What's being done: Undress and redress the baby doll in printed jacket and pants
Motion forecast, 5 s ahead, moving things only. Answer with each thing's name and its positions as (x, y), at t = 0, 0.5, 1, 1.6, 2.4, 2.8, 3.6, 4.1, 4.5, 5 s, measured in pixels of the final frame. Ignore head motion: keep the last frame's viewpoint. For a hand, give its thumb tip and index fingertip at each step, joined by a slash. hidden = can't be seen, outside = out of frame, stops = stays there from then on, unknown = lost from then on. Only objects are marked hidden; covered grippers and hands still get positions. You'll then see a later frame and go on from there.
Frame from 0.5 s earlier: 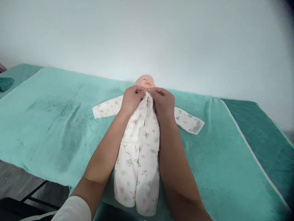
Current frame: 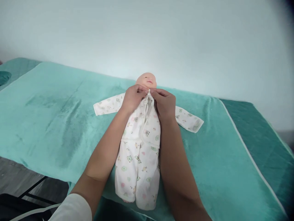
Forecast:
white printed baby jacket: (144, 117) (144, 116) (144, 117) (142, 114) (142, 117) (142, 117) (140, 117) (142, 120) (142, 123) (141, 125)
left hand: (147, 91)/(147, 93) (148, 90)/(146, 93) (144, 94)/(146, 90) (141, 104)/(144, 104) (144, 104)/(144, 105) (144, 104)/(144, 110) (142, 107)/(144, 103) (144, 116)/(143, 117) (144, 118)/(143, 120) (147, 116)/(145, 117)
right hand: (151, 92)/(150, 91) (147, 96)/(147, 92) (146, 98)/(148, 91) (142, 112)/(148, 110) (148, 108)/(149, 104) (144, 110)/(148, 105) (144, 115)/(147, 104) (148, 121)/(152, 126) (148, 117)/(150, 120) (146, 119)/(150, 117)

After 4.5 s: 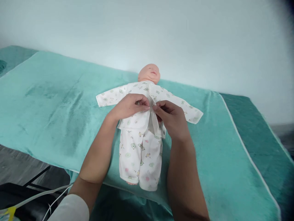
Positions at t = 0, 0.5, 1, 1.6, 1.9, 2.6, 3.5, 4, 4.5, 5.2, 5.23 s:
left hand: (150, 107)/(148, 109) (153, 105)/(150, 106) (154, 107)/(148, 106) (146, 104)/(150, 104) (140, 99)/(153, 98) (145, 96)/(153, 93) (146, 95)/(157, 85) (143, 95)/(152, 84) (133, 93)/(135, 86) (98, 102)/(101, 96) (97, 101)/(100, 96)
right hand: (153, 105)/(154, 110) (152, 108)/(155, 107) (146, 112)/(150, 107) (152, 106)/(154, 106) (150, 108)/(151, 108) (155, 103)/(153, 96) (153, 103)/(150, 97) (152, 91)/(148, 86) (161, 94)/(159, 88) (191, 117)/(196, 114) (192, 116)/(196, 114)

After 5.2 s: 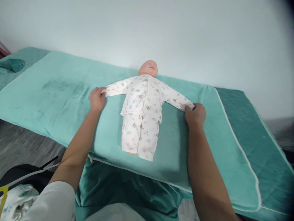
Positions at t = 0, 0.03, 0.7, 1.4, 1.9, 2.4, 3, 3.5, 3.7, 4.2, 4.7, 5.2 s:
white printed baby pants: (140, 136) (140, 136) (140, 136) (141, 133) (144, 128) (147, 131) (142, 130) (139, 129) (138, 130) (142, 128) stops
left hand: (104, 93)/(106, 89) (103, 93)/(106, 88) (117, 112)/(120, 107) (133, 154)/(133, 142) (129, 144)/(133, 142) (132, 147)/(135, 142) (132, 147)/(134, 141) (131, 145)/(135, 141) (132, 145)/(133, 140) (134, 146)/(132, 141) (131, 147)/(134, 145) (127, 147)/(133, 144)
right hand: (187, 107)/(191, 105) (187, 107)/(191, 105) (163, 116)/(164, 113) (142, 156)/(148, 147) (157, 144)/(161, 141) (168, 152)/(171, 153) (156, 146)/(154, 135) (141, 123)/(137, 116) (142, 128)/(139, 121) (143, 152)/(144, 145) (144, 151)/(145, 148) (132, 148)/(135, 144)

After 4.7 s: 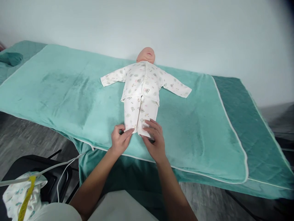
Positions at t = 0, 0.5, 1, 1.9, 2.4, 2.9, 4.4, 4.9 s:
crumpled white clothes with teal prints: (23, 194) (23, 194) (23, 194) (23, 194) (23, 194) (19, 202) hidden (200, 121)
left hand: (130, 131)/(133, 129) (127, 132)/(132, 128) (126, 132)/(131, 130) (126, 134)/(126, 128) (68, 159)/(62, 152) (30, 191)/(22, 191) (112, 122)/(111, 115) (139, 63)/(143, 61)
right hand: (142, 134)/(143, 130) (132, 132)/(134, 128) (133, 135)/(130, 134) (142, 137)/(145, 128) (157, 146)/(158, 143) (114, 175)/(107, 172) unknown

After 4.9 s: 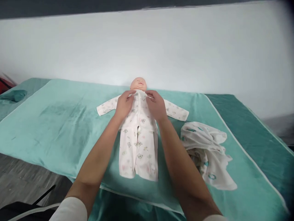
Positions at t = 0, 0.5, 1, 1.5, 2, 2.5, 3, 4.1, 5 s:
left hand: (132, 96)/(136, 93) (137, 94)/(142, 92) (136, 96)/(142, 91) (138, 97)/(142, 94) (138, 101)/(141, 99) (137, 102)/(140, 100) (138, 102)/(141, 100) (136, 103)/(143, 102) (141, 110)/(140, 111)
right hand: (146, 98)/(144, 93) (143, 95)/(140, 92) (143, 96)/(143, 94) (145, 92)/(145, 93) (144, 96)/(145, 94) (142, 101)/(142, 99) (142, 100)/(143, 100) (143, 99)/(143, 101) (140, 101)/(141, 105)

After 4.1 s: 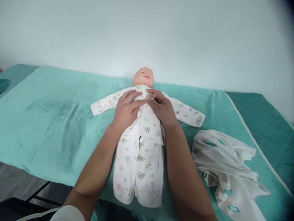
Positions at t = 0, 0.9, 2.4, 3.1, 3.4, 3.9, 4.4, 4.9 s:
white printed baby jacket: (143, 115) (143, 117) (143, 117) (150, 115) (121, 108) (126, 92) (166, 120) (174, 103)
left hand: (138, 103)/(148, 102) (144, 114)/(143, 114) (144, 113)/(141, 114) (140, 107)/(136, 107) (114, 98)/(112, 98) (122, 97)/(128, 93) (117, 97)/(122, 92) (119, 100)/(123, 91)
right hand: (147, 99)/(147, 101) (144, 103)/(144, 107) (146, 105)/(147, 112) (155, 104)/(156, 99) (163, 106)/(157, 100) (159, 101)/(154, 94) (168, 98)/(161, 94) (132, 95)/(128, 89)

